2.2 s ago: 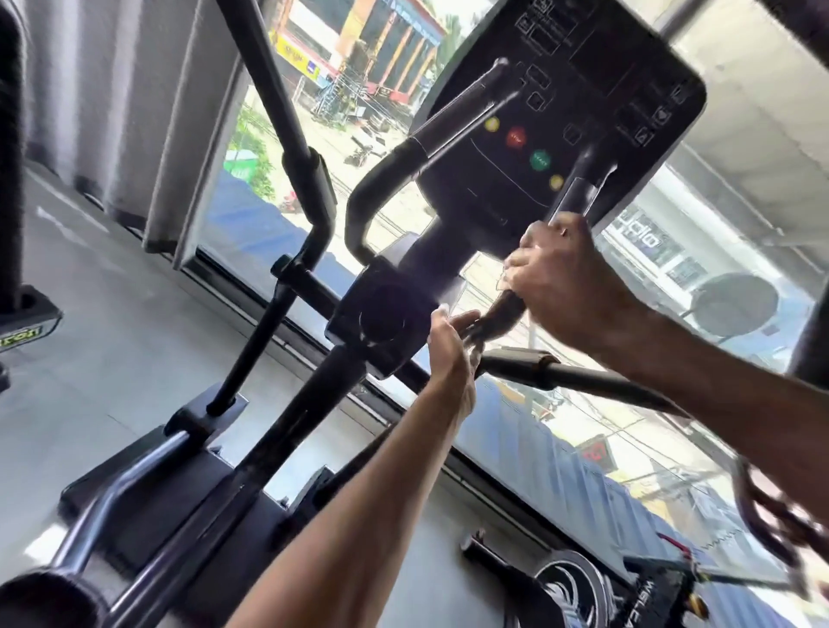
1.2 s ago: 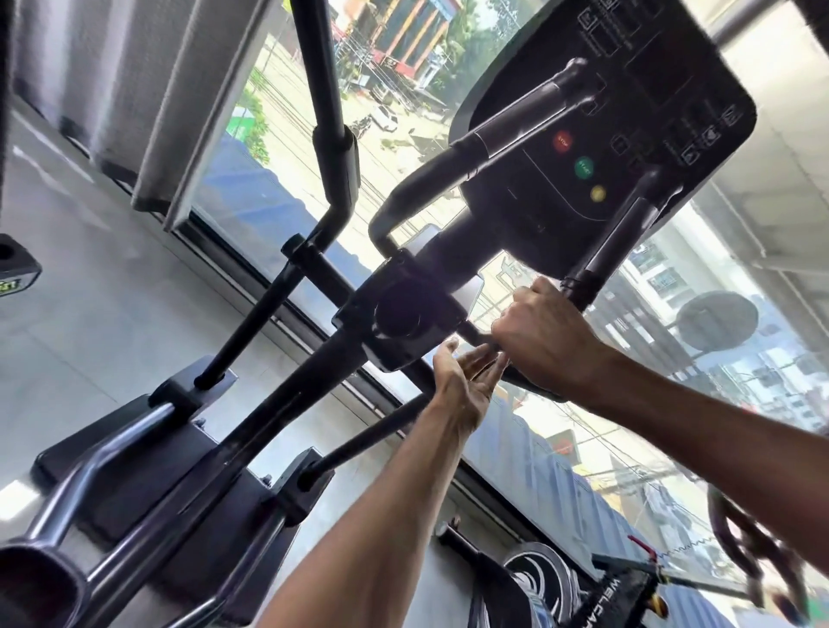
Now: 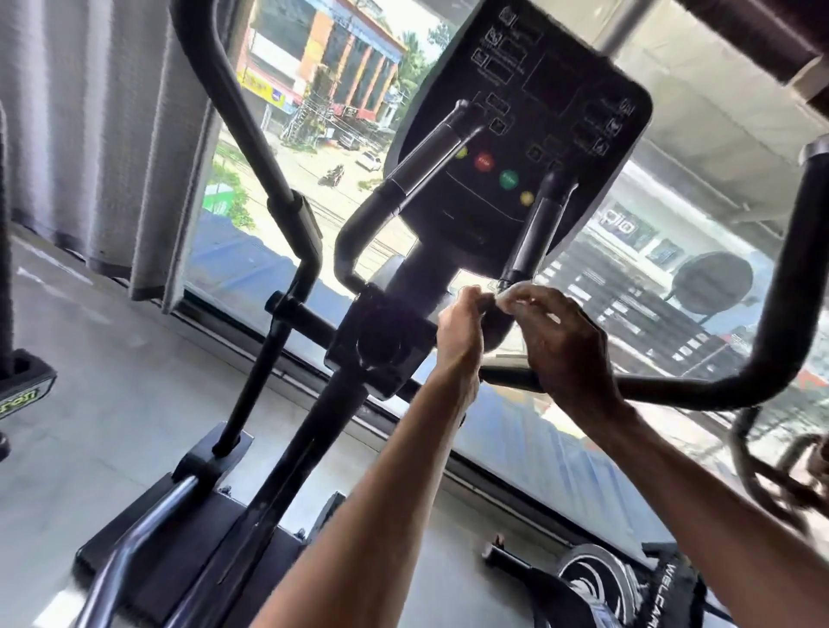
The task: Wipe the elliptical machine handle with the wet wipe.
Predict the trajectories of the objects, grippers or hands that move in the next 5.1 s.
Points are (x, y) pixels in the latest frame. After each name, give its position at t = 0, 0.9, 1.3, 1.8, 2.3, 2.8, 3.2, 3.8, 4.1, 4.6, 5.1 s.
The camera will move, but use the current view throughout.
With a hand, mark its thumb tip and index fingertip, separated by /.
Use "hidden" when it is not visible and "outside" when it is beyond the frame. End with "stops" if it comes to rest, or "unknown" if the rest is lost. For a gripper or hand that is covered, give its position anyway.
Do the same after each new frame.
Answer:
white wet wipe: (505, 299) (490, 358) (482, 361) (492, 339) (494, 328) (488, 339) (481, 329) (474, 329) (474, 346) (469, 346) (465, 345)
left hand: (479, 291)/(504, 305) (526, 300)/(510, 293) (533, 308)/(508, 308) (517, 337)/(497, 333) (506, 340)/(493, 331) (508, 341)/(489, 331) (505, 339)/(486, 332) (508, 337)/(494, 329) (510, 338)/(493, 328) (507, 338)/(498, 333) (511, 337)/(502, 328)
right hand: (524, 307)/(515, 297) (496, 355)/(498, 345) (493, 354)/(493, 348) (495, 350)/(489, 332) (498, 350)/(494, 331) (486, 357)/(488, 334) (490, 351)/(483, 331) (487, 348)/(479, 327) (472, 360)/(478, 346) (464, 346)/(459, 338) (457, 347)/(457, 341)

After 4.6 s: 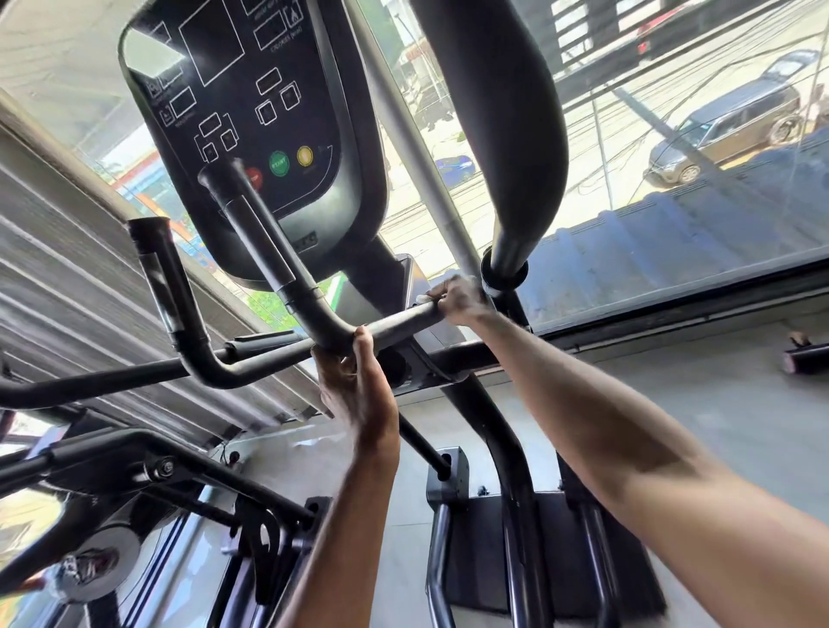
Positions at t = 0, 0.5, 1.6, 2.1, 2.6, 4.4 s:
white wet wipe: (438, 299) (440, 298) (438, 318) (385, 395) (390, 382) (429, 327)
left hand: (362, 330)/(357, 330) (361, 328)/(355, 322) (361, 332)/(358, 331) (390, 383)/(381, 363) (386, 389)/(384, 387) (330, 330)/(348, 301)
right hand: (436, 303)/(429, 298) (433, 309)/(431, 303) (432, 334)/(429, 322) (399, 394)/(390, 385) (389, 389)/(397, 377) (430, 340)/(436, 325)

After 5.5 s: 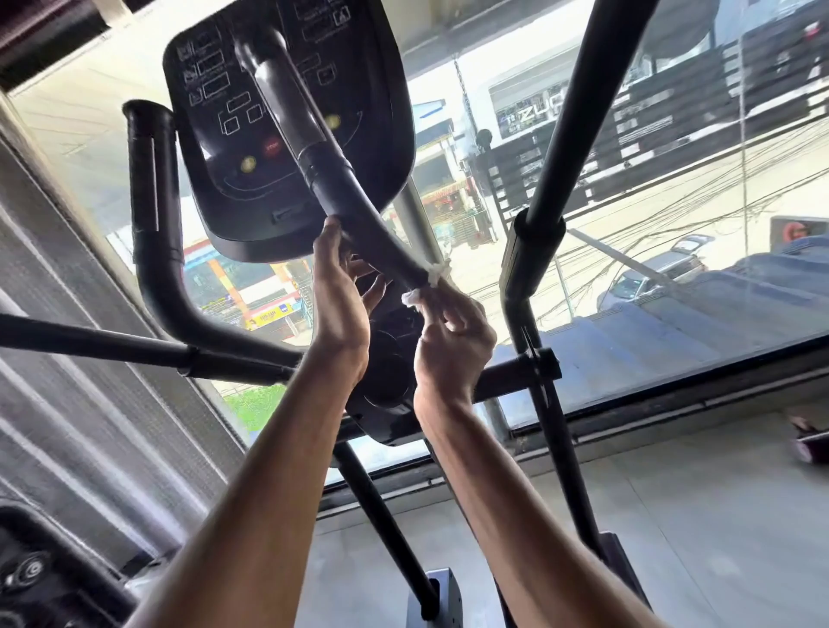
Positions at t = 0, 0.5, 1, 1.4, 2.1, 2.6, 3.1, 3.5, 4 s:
white wet wipe: (422, 287) (434, 287) (368, 243) (323, 196) (316, 238) (358, 303) (404, 310) (373, 286) (317, 226)
left hand: (334, 225)/(372, 231) (335, 225)/(377, 230) (338, 230)/(378, 236) (328, 243)/(377, 238) (335, 293)/(384, 263) (381, 328)/(410, 291) (393, 356)/(422, 309) (361, 335)/(408, 293) (289, 238)/(353, 227)
right hand: (421, 293)/(423, 285) (429, 285)/(426, 281) (383, 261)/(383, 235) (350, 209)/(337, 185) (323, 220)/(348, 238) (385, 326)/(391, 317) (428, 342)/(422, 329) (410, 324)/(409, 316) (338, 202)/(340, 210)

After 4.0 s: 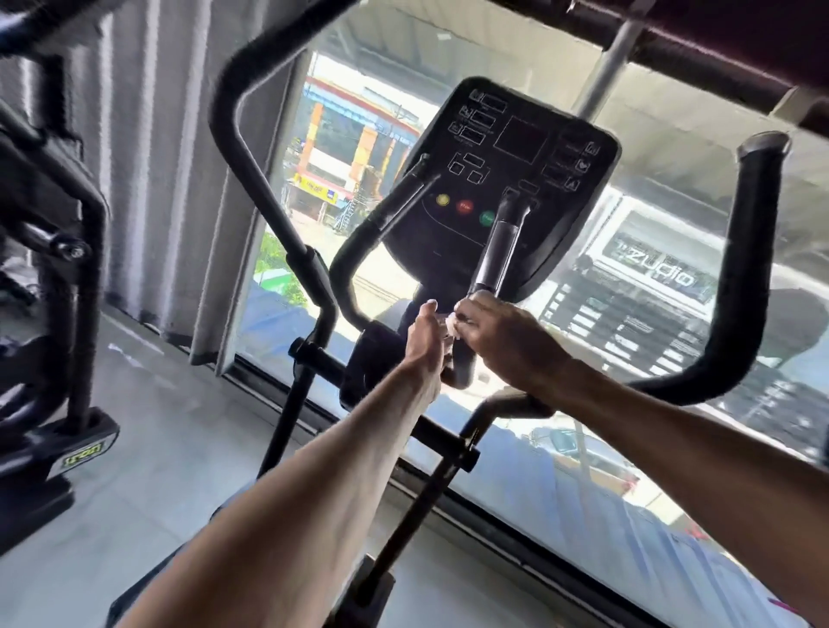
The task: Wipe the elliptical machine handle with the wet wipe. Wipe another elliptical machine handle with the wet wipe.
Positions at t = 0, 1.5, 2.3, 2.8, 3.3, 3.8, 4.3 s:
white wet wipe: (453, 322) (509, 197) (388, 472) hidden hidden hidden hidden
left hand: (434, 303)/(464, 325) (484, 210)/(500, 236) (410, 500)/(372, 481) unknown
right hand: (473, 326)/(470, 327) (516, 203)/(509, 191) (390, 487)/(373, 468) unknown

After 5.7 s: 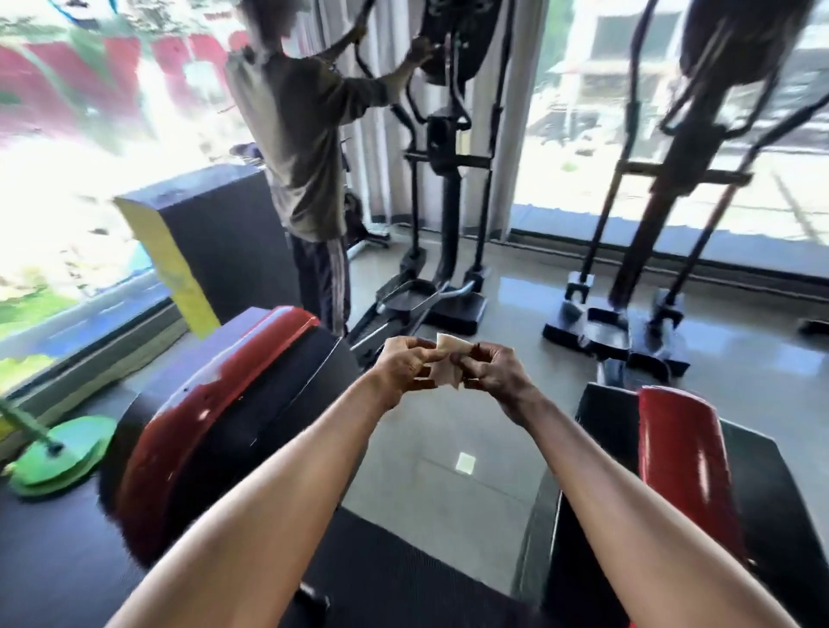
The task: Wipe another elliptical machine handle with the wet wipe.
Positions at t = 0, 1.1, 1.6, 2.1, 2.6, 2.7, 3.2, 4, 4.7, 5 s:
white wet wipe: (448, 359) (602, 163) (644, 102) (704, 54) (724, 23) (722, 20) (719, 23) (717, 26) (725, 20) (723, 20)
left hand: (448, 351)/(448, 348) (600, 164)/(600, 157) (645, 95)/(644, 93) (692, 51)/(690, 57) (705, 44)/(722, 50) (704, 49)/(724, 49) (702, 56)/(715, 56) (709, 53)/(714, 64) stops
right hand: (457, 356)/(457, 358) (600, 157)/(611, 161) (644, 94)/(649, 98) (703, 54)/(707, 55) (722, 28)/(727, 23) (719, 29)/(722, 25) (720, 28)/(722, 28) (718, 22)/(719, 22) (723, 18)/(727, 19) (728, 23)/(732, 18)

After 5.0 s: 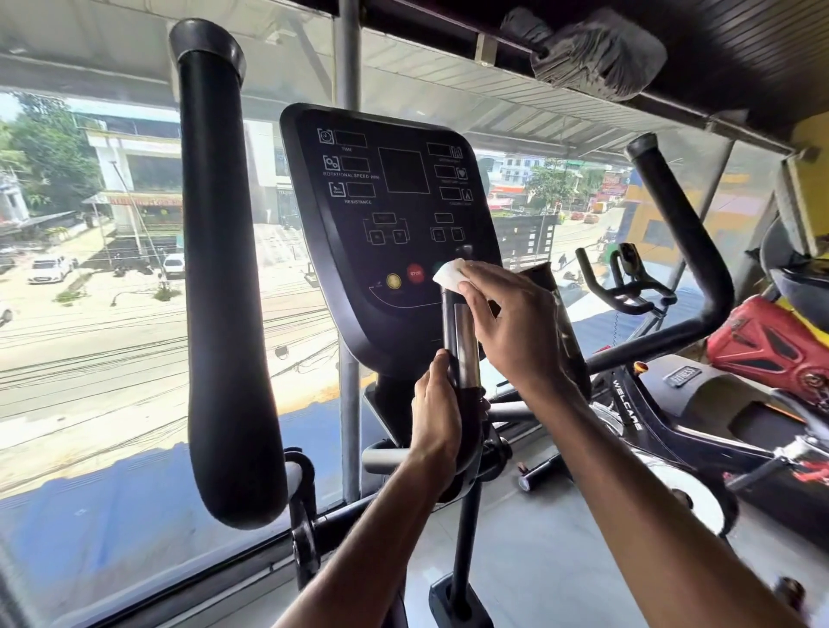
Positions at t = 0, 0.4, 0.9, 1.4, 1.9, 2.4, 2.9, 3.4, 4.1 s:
white wet wipe: (451, 274) (453, 301) (476, 309) (476, 296) (474, 321) (476, 338) (477, 342) (459, 332) (462, 382)
left hand: (448, 350)/(470, 377) (447, 352)/(468, 362) (450, 379)/(466, 395) (451, 279)/(458, 263) (432, 292)/(451, 275) (434, 291)/(451, 276) (436, 364)/(451, 352) (446, 418)/(459, 440) (462, 450)/(465, 441)
right hand: (474, 287)/(471, 272) (458, 323)/(456, 303) (483, 322)/(477, 323) (474, 313)/(475, 301) (473, 335)/(474, 325) (481, 346)/(479, 340) (486, 356)/(472, 358) (458, 352)/(453, 334) (475, 397)/(474, 382)

